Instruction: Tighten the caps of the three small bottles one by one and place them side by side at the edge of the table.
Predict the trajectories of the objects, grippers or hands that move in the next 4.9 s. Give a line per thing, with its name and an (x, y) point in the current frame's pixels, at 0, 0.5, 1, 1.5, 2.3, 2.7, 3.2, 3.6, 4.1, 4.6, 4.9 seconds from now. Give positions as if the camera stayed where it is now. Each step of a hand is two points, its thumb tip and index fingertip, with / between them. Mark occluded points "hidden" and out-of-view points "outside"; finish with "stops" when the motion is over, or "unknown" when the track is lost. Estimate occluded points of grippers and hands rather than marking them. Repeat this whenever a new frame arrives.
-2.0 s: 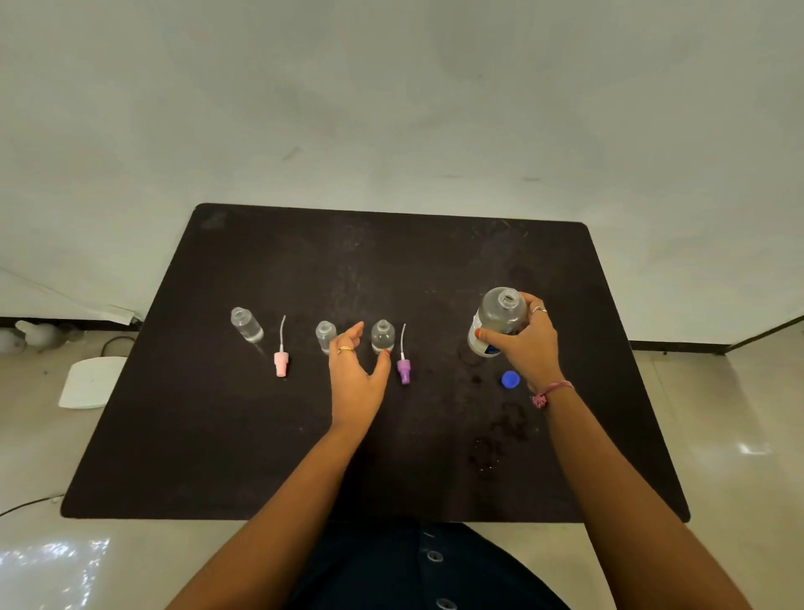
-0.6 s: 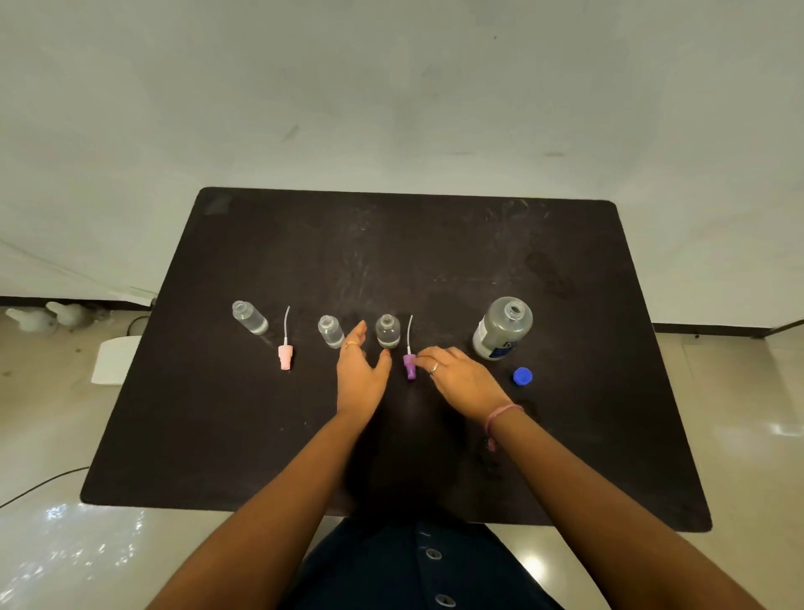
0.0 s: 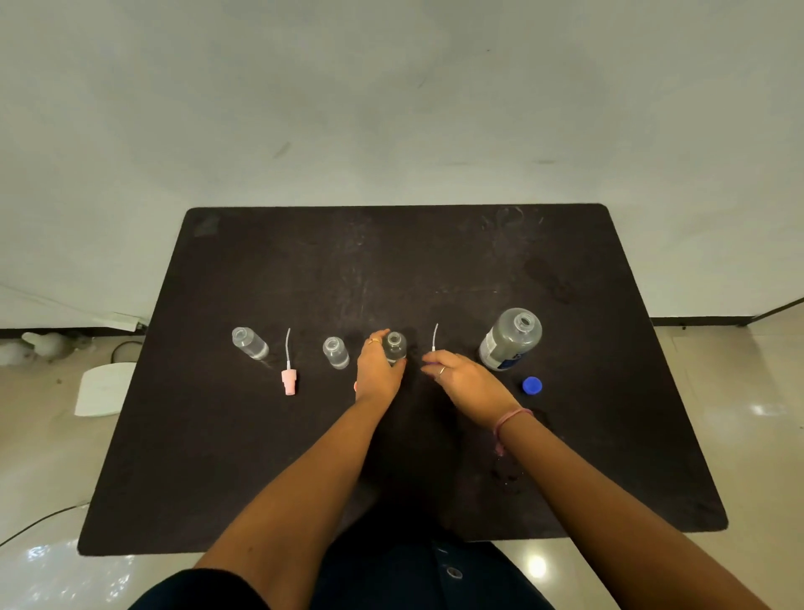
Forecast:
small wide clear bottle: (394, 346) (402, 309) (419, 222) (441, 164) (466, 139) (467, 142) (463, 145) (449, 152) (444, 158) (437, 162) (424, 166)
purple spray cap: (431, 362) (455, 267) (548, 88) outside (516, 17) (510, 36) (506, 38) (485, 54) (471, 70) (462, 75) (442, 84)
left hand: (404, 357)/(389, 332) (416, 323)/(400, 293) (438, 235)/(408, 198) (462, 186)/(426, 139) (488, 153)/(442, 109) (489, 148)/(440, 106) (482, 152)/(433, 112) (472, 158)/(426, 122) (462, 166)/(414, 129) (457, 170)/(410, 133) (444, 172)/(400, 141)
right hand: (432, 379)/(420, 361) (458, 272)/(452, 249) (561, 79)/(557, 40) outside outside (470, 3)/(525, 32) (453, 62)/(490, 62) (441, 102)/(475, 73) (436, 111)/(438, 75) (439, 118)/(424, 91) (413, 120)/(419, 97)

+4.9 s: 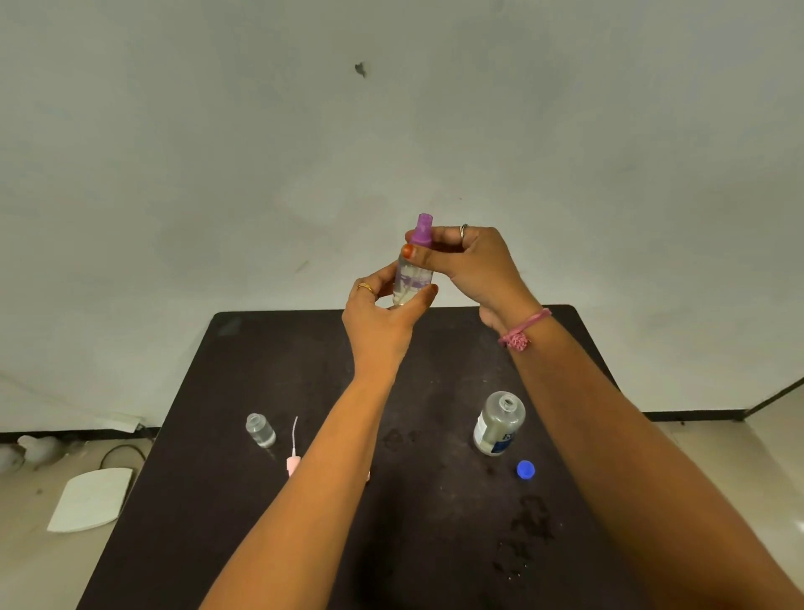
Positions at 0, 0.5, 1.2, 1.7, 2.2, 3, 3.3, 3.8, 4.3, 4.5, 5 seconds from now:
small wide clear bottle: (413, 277) (376, 274) (332, 296) (329, 304) stops
purple spray cap: (422, 230) (378, 238) (327, 273) (325, 288) stops
small slim clear bottle: hidden hidden (339, 437) (339, 437) (339, 437) (339, 437) (339, 437) (339, 437) (331, 401) (337, 372) (361, 311)
pink screw cap: (363, 474) (363, 474) (363, 474) (363, 474) (363, 474) (363, 474) (363, 474) (366, 469) (386, 393) (391, 352) (395, 269)
left hand: (427, 281)/(397, 261) (386, 287)/(363, 265) (300, 304)/(291, 294) (282, 313)/(280, 304) (285, 316)/(282, 306) (308, 422)/(305, 396) (329, 455)/(316, 422) (347, 450)/(336, 426) (342, 413)/(326, 392) (348, 385)/(328, 360) (378, 325)/(351, 298)
right hand: (405, 249)/(409, 235) (365, 281)/(383, 255) (324, 301)/(339, 288) (321, 312)/(335, 300) (320, 314)/(335, 301) (377, 411)/(369, 393) (377, 467)/(369, 445) (361, 480)/(361, 463) (382, 403)/(381, 387) (389, 366)/(382, 339) (394, 286)/(383, 256)

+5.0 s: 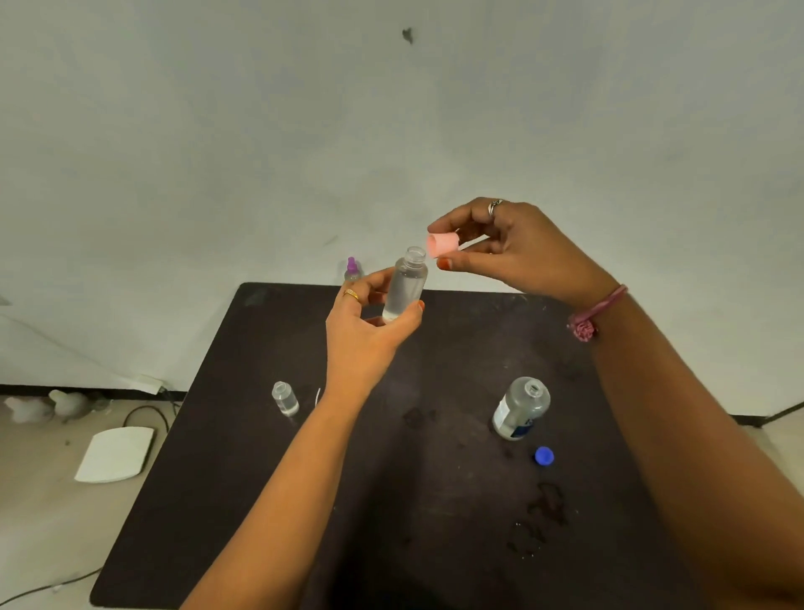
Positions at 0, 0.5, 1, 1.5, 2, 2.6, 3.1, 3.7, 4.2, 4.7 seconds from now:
small slim clear bottle: (404, 285) (421, 256) (430, 246) (431, 250) (420, 251) (402, 248) (382, 248) (379, 272) (379, 281) (376, 280)
pink screw cap: (442, 244) (436, 209) (442, 198) (443, 202) (432, 208) (413, 215) (388, 217) (381, 248) (378, 267) (375, 266)
left hand: (420, 301)/(395, 271) (436, 265)/(406, 237) (444, 255)/(412, 227) (445, 259)/(413, 234) (434, 256)/(407, 231) (416, 256)/(392, 231) (394, 256)/(376, 239) (368, 288)/(352, 260) (321, 285)/(313, 270) (312, 288)/(305, 274)
right hand: (441, 262)/(431, 231) (445, 210)/(419, 185) (450, 203)/(430, 170) (427, 216)/(438, 194) (418, 234)/(416, 190) (401, 233)/(391, 206) (374, 231)/(380, 207) (370, 271)/(386, 258) (371, 284)/(383, 275) (369, 283)/(383, 276)

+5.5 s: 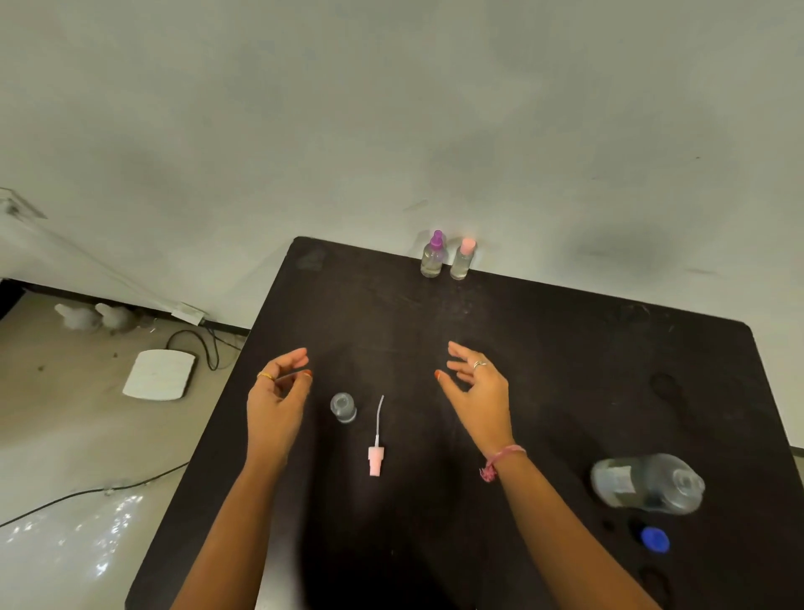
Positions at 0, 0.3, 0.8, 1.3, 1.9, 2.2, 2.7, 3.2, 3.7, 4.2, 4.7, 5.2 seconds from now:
small slim clear bottle: (343, 407) (343, 407) (344, 407) (356, 400) (439, 357) (491, 344) (537, 343) (568, 339) (560, 337) (549, 335) (529, 330) (496, 297)
pink spray cap: (376, 460) (376, 460) (379, 452) (413, 431) (585, 291) (689, 243) (734, 269) (661, 291) (645, 291) (621, 284) (589, 283) (537, 256)
left hand: (305, 375)/(305, 352) (314, 421)/(303, 389) (360, 430)/(336, 390) (370, 415)/(357, 386) (457, 371)/(433, 330) (509, 365)/(476, 318) (560, 366)/(518, 308) (595, 360)/(555, 297) (592, 359)/(542, 297) (578, 355)/(533, 299) (558, 350)/(513, 294) (518, 309)/(480, 267)
right hand: (439, 374)/(448, 343) (411, 448)/(398, 417) (374, 467)/(364, 438) (426, 448)/(404, 431) (578, 304)/(580, 267) (685, 267)/(689, 207) (730, 296)/(722, 219) (624, 297)/(623, 260) (583, 332)/(603, 262) (558, 314)/(577, 245) (554, 306)/(540, 242) (506, 261)/(511, 227)

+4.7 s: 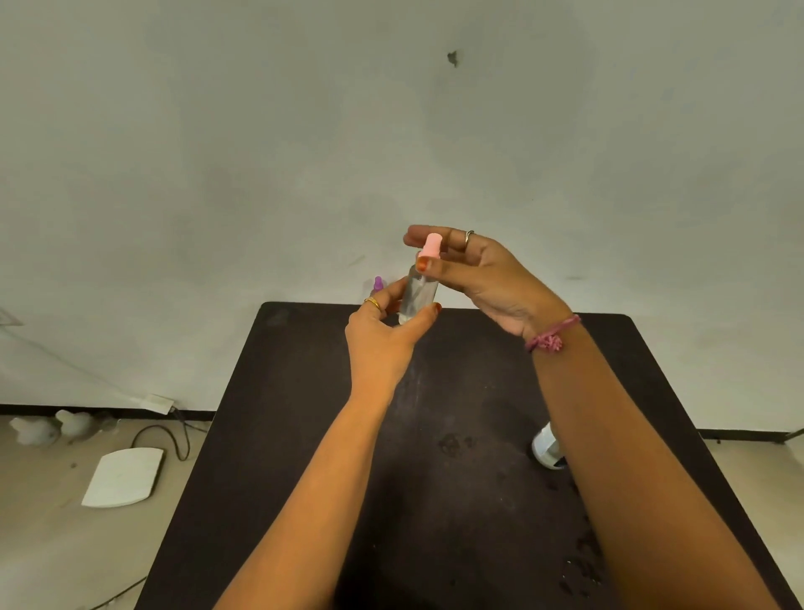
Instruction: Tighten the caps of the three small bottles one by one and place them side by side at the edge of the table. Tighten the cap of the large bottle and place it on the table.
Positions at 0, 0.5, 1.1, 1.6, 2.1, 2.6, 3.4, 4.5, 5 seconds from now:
large clear bottle with blue label: (548, 448) (548, 448) (548, 448) (548, 448) (548, 448) (548, 448) (548, 448) (565, 434) (614, 360)
blue bottle cap: (589, 486) (589, 486) (589, 486) (589, 486) (589, 486) (589, 486) (589, 486) (632, 442) (687, 332)
small slim clear bottle: (418, 293) (403, 286) (384, 297) (353, 297) stops
pink spray cap: (430, 249) (411, 248) (390, 261) (352, 276) (350, 281) stops
left hand: (436, 301)/(409, 278) (418, 291)/(393, 274) (392, 306)/(376, 292) (361, 305)/(346, 299) (359, 304)/(345, 299) (355, 322)/(342, 309) (488, 435)/(486, 412) (581, 462)/(546, 427) (623, 402)/(602, 360)
right hand: (418, 267)/(409, 239) (398, 257)/(400, 239) (383, 273)/(386, 256) (404, 312)/(403, 302) (411, 345)/(409, 338) (416, 348)/(413, 339) (520, 474)/(516, 458) (629, 452)/(624, 425) (691, 347)/(683, 319)

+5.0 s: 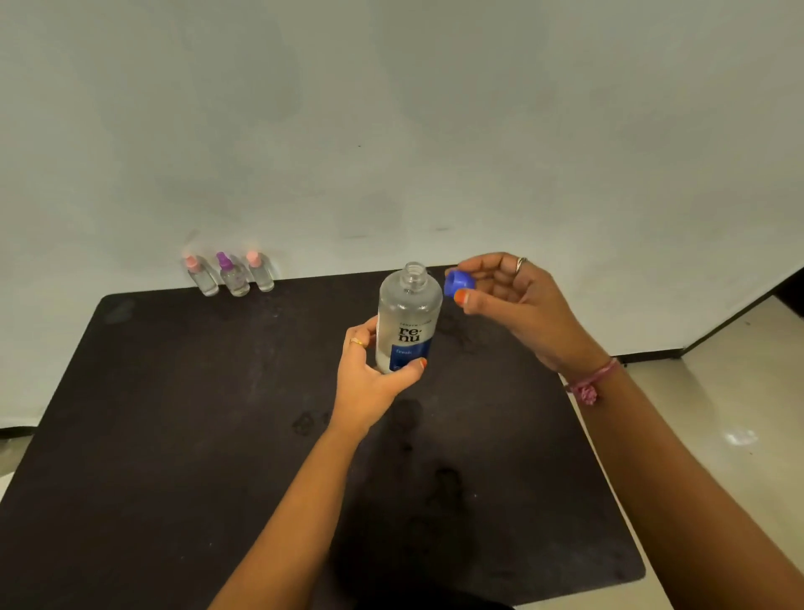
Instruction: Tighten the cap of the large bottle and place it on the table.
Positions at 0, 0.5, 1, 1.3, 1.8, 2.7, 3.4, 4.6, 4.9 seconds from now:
large clear bottle with blue label: (408, 321) (389, 279) (360, 254) (363, 259) (365, 260) (378, 249) (394, 257) (453, 259) (462, 269)
blue bottle cap: (459, 283) (404, 196) (371, 154) (368, 156) (363, 159) (374, 147) (405, 158) (467, 196) (463, 227)
left hand: (424, 363)/(393, 323) (401, 332)/(368, 280) (386, 307)/(348, 266) (385, 312)/(340, 262) (385, 307)/(345, 261) (394, 302)/(362, 255) (410, 302)/(369, 253) (459, 299)/(424, 257) (466, 296)/(442, 264)
right hand: (460, 299)/(457, 269) (417, 197)/(393, 166) (349, 153)/(362, 139) (336, 168)/(372, 153) (324, 171)/(373, 172) (364, 155)/(364, 117) (357, 161)/(408, 144) (464, 276)/(468, 246) (470, 286)/(472, 257)

